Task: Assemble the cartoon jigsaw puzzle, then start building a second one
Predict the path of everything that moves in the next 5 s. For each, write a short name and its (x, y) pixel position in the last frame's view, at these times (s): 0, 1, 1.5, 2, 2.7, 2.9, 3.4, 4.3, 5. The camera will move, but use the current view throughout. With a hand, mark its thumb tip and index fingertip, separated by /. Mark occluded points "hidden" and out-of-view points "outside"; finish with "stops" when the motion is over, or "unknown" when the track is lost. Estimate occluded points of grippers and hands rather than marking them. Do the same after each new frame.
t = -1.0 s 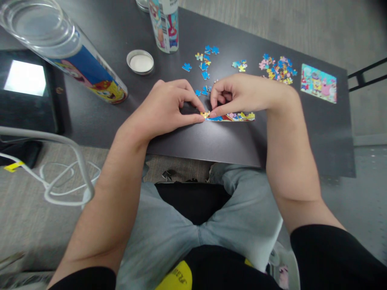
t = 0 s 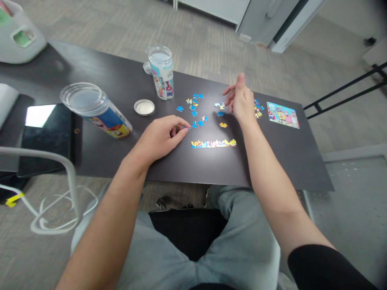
orange-yellow puzzle piece: (223, 125) (223, 125) (223, 125) (223, 125) (223, 125) (223, 125) (223, 125) (217, 127) (194, 138)
light blue puzzle piece: (217, 105) (217, 105) (217, 105) (209, 99) (208, 106) stops
left hand: (190, 132)/(190, 131) (187, 134)/(193, 132) (185, 130)/(186, 119) (178, 126)/(178, 114) stops

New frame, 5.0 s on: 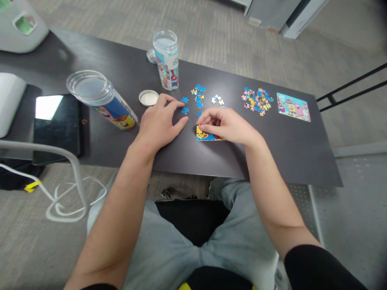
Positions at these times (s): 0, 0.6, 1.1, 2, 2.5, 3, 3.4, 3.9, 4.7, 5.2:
yellow and blue corner piece: (200, 137) (200, 137) (200, 137) (199, 138) (198, 143) (193, 144) stops
orange-yellow puzzle piece: (199, 130) (199, 130) (199, 131) (198, 130) (197, 134) (194, 136) stops
yellow-green puzzle piece: (194, 91) (194, 91) (194, 91) (194, 91) (194, 91) (194, 91) (194, 91) (194, 94) (197, 114) (193, 127)
left hand: (184, 119)/(183, 106) (183, 119)/(183, 106) (202, 141)/(203, 125) (199, 134)/(198, 129) (199, 138)/(197, 130) (199, 141)/(194, 129) (199, 144)/(194, 130) (198, 150)/(194, 134) (198, 143)/(194, 130) (193, 141)/(185, 129)
right hand: (196, 132)/(200, 129) (198, 133)/(198, 130) (219, 106)/(219, 104) (210, 118)/(211, 118) (214, 111)/(217, 108) (216, 111)/(215, 107) (205, 103)/(202, 98) (196, 96)/(194, 94) (195, 121)/(203, 111) (192, 129)/(198, 125)

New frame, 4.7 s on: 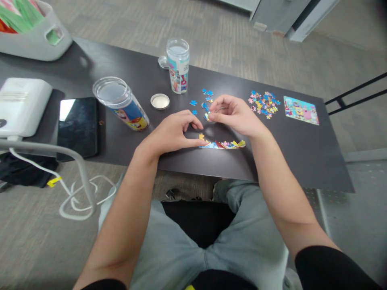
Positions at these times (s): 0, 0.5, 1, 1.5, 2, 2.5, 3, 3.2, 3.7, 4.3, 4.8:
yellow-green puzzle piece: (207, 117) (201, 129) stops
left hand: (206, 144)/(202, 132) (201, 143)/(194, 131) (200, 144)/(193, 133) (202, 139)/(194, 132) (191, 121)/(196, 117) (212, 133)/(216, 122) (207, 129)/(210, 121) (207, 130)/(209, 124) (199, 122)/(203, 113) stops
right hand: (204, 123)/(211, 114) (200, 131)/(206, 127) (201, 134)/(202, 129) (210, 107)/(216, 107) (236, 107)/(236, 106) (227, 115)/(229, 112) (224, 119)/(228, 117) (225, 114)/(220, 109) (224, 112)/(217, 108) (222, 114)/(223, 109) (219, 114)/(217, 105)

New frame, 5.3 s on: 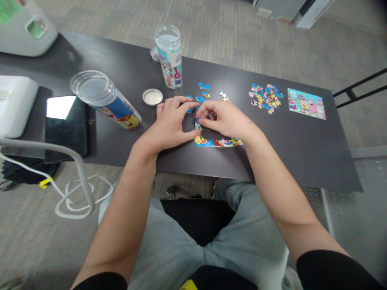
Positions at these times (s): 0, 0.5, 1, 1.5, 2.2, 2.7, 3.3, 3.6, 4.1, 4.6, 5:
yellow puzzle piece: (226, 99) (226, 99) (226, 99) (226, 99) (224, 103) (241, 109) (246, 132) (247, 132) (249, 128) (254, 129) (248, 132)
left hand: (198, 133)/(200, 108) (198, 134)/(201, 108) (196, 126)/(199, 106) (193, 123)/(197, 107) (198, 120)/(201, 107) (201, 122)/(198, 105) (201, 132)/(196, 102) (192, 132)/(195, 101) (195, 131)/(196, 101) (199, 131)/(197, 101) (200, 131)/(197, 101)
right hand: (199, 124)/(198, 122) (200, 120)/(198, 114) (229, 112)/(230, 108) (224, 114)/(228, 112) (223, 108)/(227, 103) (230, 114)/(239, 106) (237, 136)/(240, 130) (240, 137)/(240, 129) (241, 134)/(239, 127) (244, 130)/(247, 123) (238, 134)/(245, 126)

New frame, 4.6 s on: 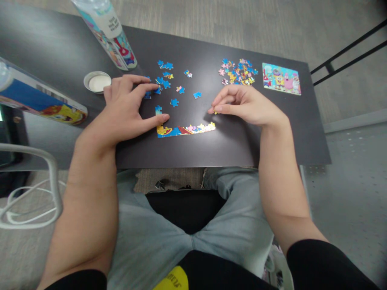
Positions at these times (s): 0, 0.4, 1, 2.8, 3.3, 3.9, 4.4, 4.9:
yellow puzzle piece: (216, 112) (214, 117) (211, 121) stops
blue and yellow puzzle piece: (168, 76) (168, 76) (168, 76) (168, 76) (168, 76) hidden hidden (178, 81)
right hand: (208, 115)/(215, 107) (206, 121)/(214, 111) (202, 123)/(211, 113) (101, 185)/(69, 22) unknown

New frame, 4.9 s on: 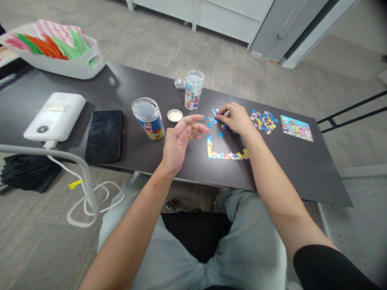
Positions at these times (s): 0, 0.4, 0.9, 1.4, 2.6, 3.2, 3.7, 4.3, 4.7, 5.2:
blue and yellow puzzle piece: (218, 117) (218, 118) (245, 127) (251, 140) (242, 144) stops
blue puzzle piece: (221, 135) (221, 135) (221, 135) (221, 135) (221, 135) (221, 135) (221, 135) (219, 133) (226, 129) (225, 129)
left hand: (189, 122)/(201, 120) (203, 136)/(207, 130) (206, 133)/(209, 127) (201, 122)/(202, 117) (196, 120)/(200, 120) (197, 124)/(202, 119) (197, 128)/(201, 117) (199, 127)/(202, 120) (193, 123)/(198, 121) (195, 124)/(196, 111)
right hand: (217, 117)/(218, 117) (217, 119)/(218, 117) (241, 126)/(241, 121) (247, 139)/(249, 135) (240, 144)/(242, 143) (243, 146)/(242, 141) (237, 141)/(239, 138) (217, 137)/(219, 130) (228, 125)/(229, 122) (238, 121)/(235, 118)

